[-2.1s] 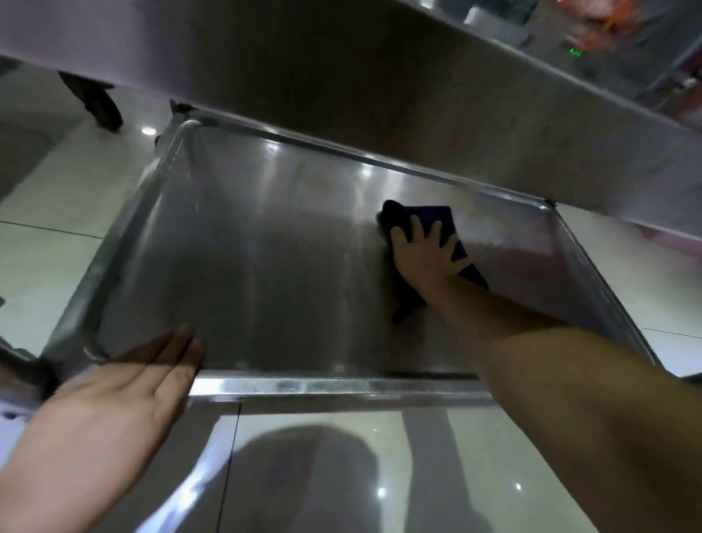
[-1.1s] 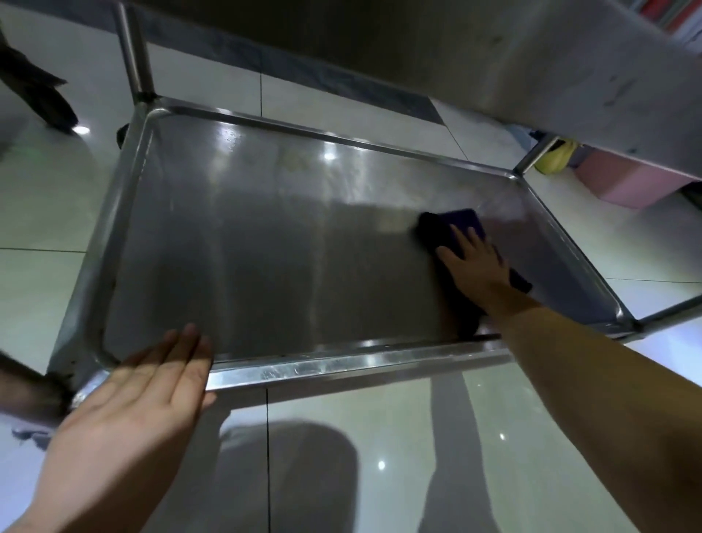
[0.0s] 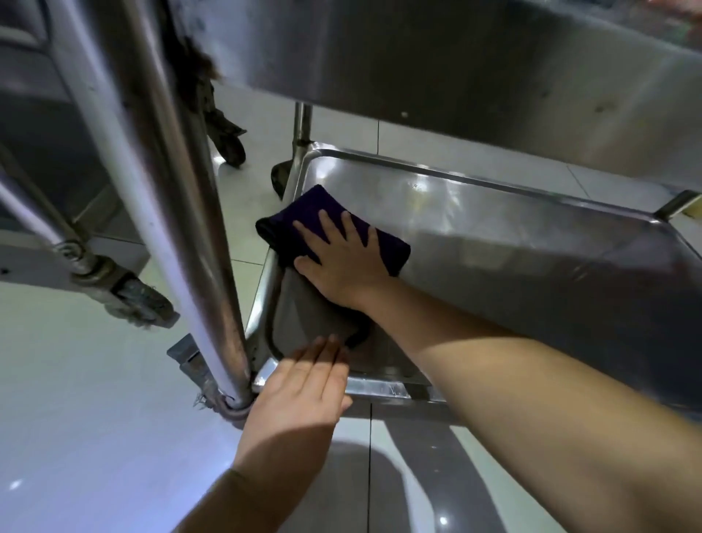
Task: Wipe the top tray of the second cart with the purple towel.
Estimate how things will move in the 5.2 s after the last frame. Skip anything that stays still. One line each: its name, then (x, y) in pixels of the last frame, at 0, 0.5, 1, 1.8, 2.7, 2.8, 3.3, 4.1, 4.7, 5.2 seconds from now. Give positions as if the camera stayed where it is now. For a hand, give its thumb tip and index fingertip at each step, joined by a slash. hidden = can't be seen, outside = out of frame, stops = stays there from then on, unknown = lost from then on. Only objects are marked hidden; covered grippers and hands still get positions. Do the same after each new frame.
purple towel: (331, 240) (558, 297) (510, 308) (414, 298) (390, 310) (335, 300) (449, 349) (413, 374) (362, 370) (628, 405)
left hand: (345, 390)/(331, 364) (340, 395)/(332, 366) (322, 398)/(334, 380) (264, 398)/(289, 369) (260, 422)/(279, 380) (260, 422)/(277, 380) (240, 413)/(266, 373) (250, 446)/(270, 389) (250, 442)/(267, 382) (466, 431)/(499, 390)
right hand: (296, 254)/(296, 218) (528, 291)/(536, 262) (469, 287)/(495, 269) (385, 317)/(380, 274) (351, 321)/(354, 276) (297, 323)/(293, 274) (440, 382)/(408, 341) (373, 423)/(373, 371) (363, 402)/(313, 366) (645, 437)/(589, 403)

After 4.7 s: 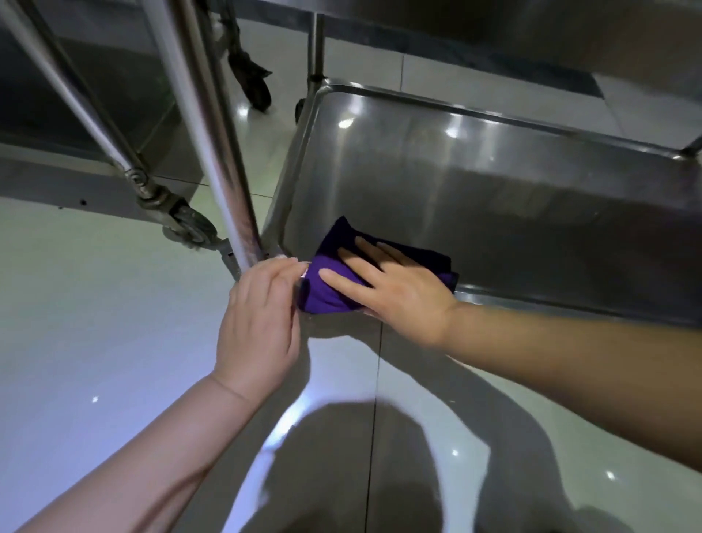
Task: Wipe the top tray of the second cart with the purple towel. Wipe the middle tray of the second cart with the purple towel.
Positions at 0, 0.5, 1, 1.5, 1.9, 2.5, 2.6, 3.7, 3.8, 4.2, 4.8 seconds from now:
purple towel: (371, 271) (605, 313) outside outside outside hidden hidden hidden hidden hidden hidden
left hand: (284, 300)/(295, 265) (449, 312)/(481, 285) (565, 340)/(621, 330) outside outside unknown
right hand: (371, 299)/(330, 265) (618, 341)/(567, 308) outside outside outside unknown

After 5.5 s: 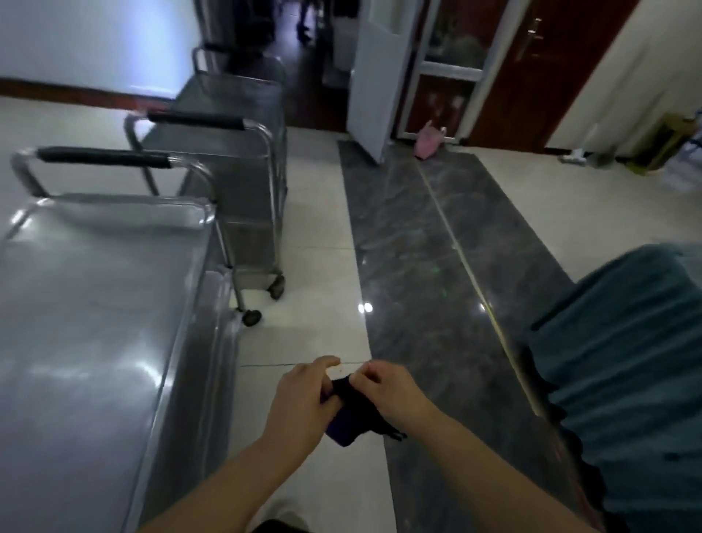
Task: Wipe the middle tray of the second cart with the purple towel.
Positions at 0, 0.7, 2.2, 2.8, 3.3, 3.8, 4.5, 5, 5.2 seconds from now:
purple towel: (353, 411) (253, 248) (247, 325) (223, 333) (204, 322) (196, 371) (211, 326) (223, 340) (218, 366)
left hand: (339, 394)/(345, 369) (239, 248)/(239, 239) (238, 330)/(237, 333) (231, 362)/(210, 362) (222, 369)/(207, 386) stops
right hand: (351, 375)/(353, 389) (264, 251)/(267, 250) (243, 318)/(243, 319) (230, 340)/(215, 333) (200, 333)/(184, 322) (199, 383)/(178, 382) (210, 338)/(193, 328) (224, 351)/(208, 346) (225, 376)/(207, 376)

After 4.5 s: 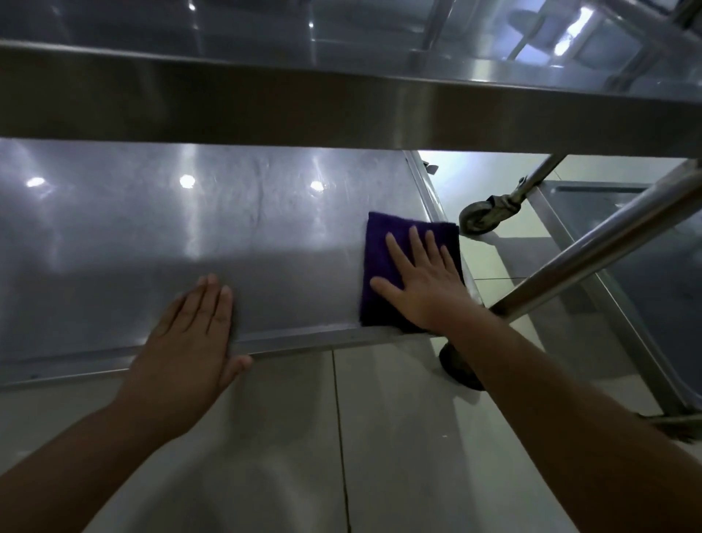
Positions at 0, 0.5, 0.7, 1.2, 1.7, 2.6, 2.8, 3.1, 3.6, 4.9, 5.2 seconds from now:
purple towel: (410, 273) (366, 312) (284, 319) (425, 313) (376, 294) (362, 256) (299, 257) (111, 248) (162, 312) (64, 349) outside
left hand: (253, 338)/(210, 297) (256, 332)/(215, 291) (249, 332)/(207, 289) (216, 378)/(218, 290) (208, 376)/(203, 294) outside outside outside outside outside outside
right hand: (373, 279)/(391, 231) (327, 325)/(341, 273) (243, 348)/(248, 293) (400, 330)/(406, 316) (353, 294)/(349, 255) (327, 254)/(341, 214) (262, 245)/(287, 207) (55, 249)/(91, 202) (133, 318)/(158, 262) (46, 400)/(43, 350) outside

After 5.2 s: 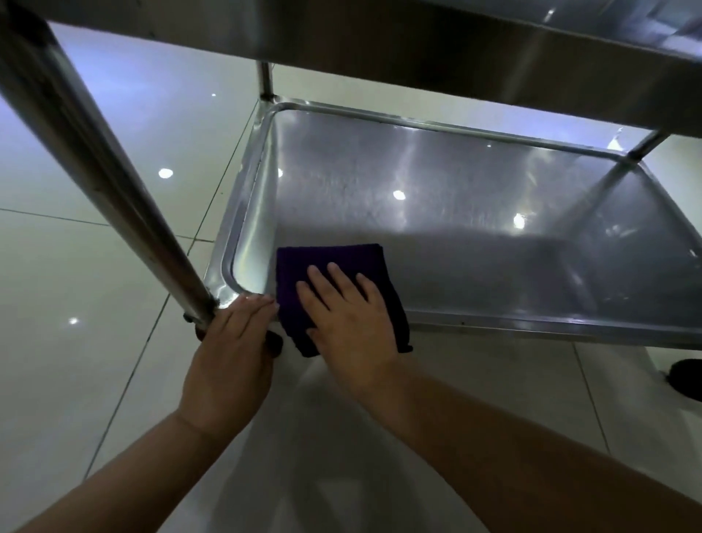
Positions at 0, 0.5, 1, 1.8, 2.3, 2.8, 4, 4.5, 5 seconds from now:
purple towel: (338, 297) (517, 293) (348, 238) (424, 210) (286, 183) (284, 248) (302, 296) (583, 311) (533, 311)
left hand: (259, 352)/(268, 310) (249, 332)/(255, 305) (249, 328)/(258, 303) (252, 321)/(263, 303) (249, 312)/(260, 300) (219, 331)/(230, 331) (217, 360)/(232, 325) (255, 368)/(266, 322) (447, 362)/(479, 315)
right hand: (311, 330)/(304, 281) (491, 291)/(500, 254) (313, 245)/(324, 198) (390, 203)/(417, 173) (250, 184)/(255, 150) (256, 259)/(236, 219) (289, 326)/(251, 270) (543, 334)/(542, 295) (496, 336)/(495, 287)

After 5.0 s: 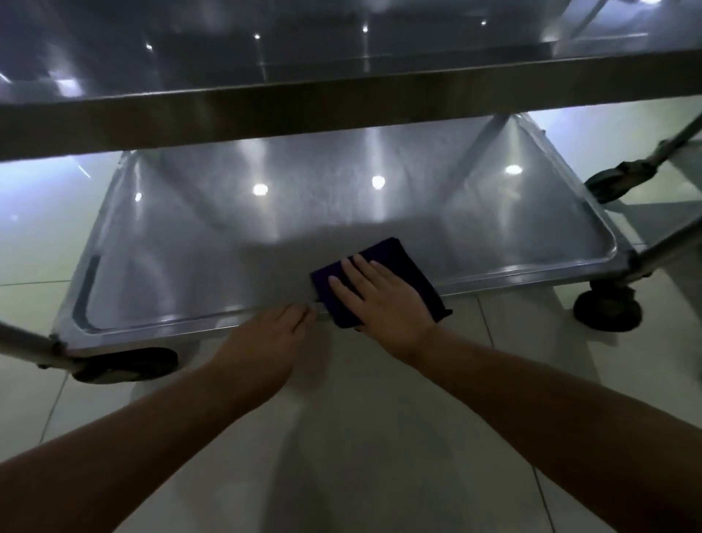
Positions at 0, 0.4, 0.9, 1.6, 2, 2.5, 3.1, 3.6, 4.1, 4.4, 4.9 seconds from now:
purple towel: (376, 284) (527, 269) (591, 268) (565, 230) (528, 181) (510, 238) (455, 211) (434, 235) (381, 190) (352, 264) (324, 195)
left hand: (285, 350)/(311, 300) (288, 324)/(304, 300) (369, 310)/(362, 297) (418, 293)/(423, 268) (405, 297)/(416, 269) (403, 310)/(417, 278) (389, 306)/(389, 270) (314, 323)/(295, 267) (302, 329)/(294, 267) (283, 319)/(279, 269) (209, 337)/(198, 275)
right hand: (350, 315)/(331, 270) (509, 317)/(506, 280) (566, 288)/(562, 250) (526, 219)/(552, 185) (495, 170)/(516, 146) (466, 226)/(504, 194) (413, 210)/(431, 175) (390, 232)/(413, 191) (340, 191)/(354, 160) (318, 285)/(310, 235) (285, 201)/(289, 168)

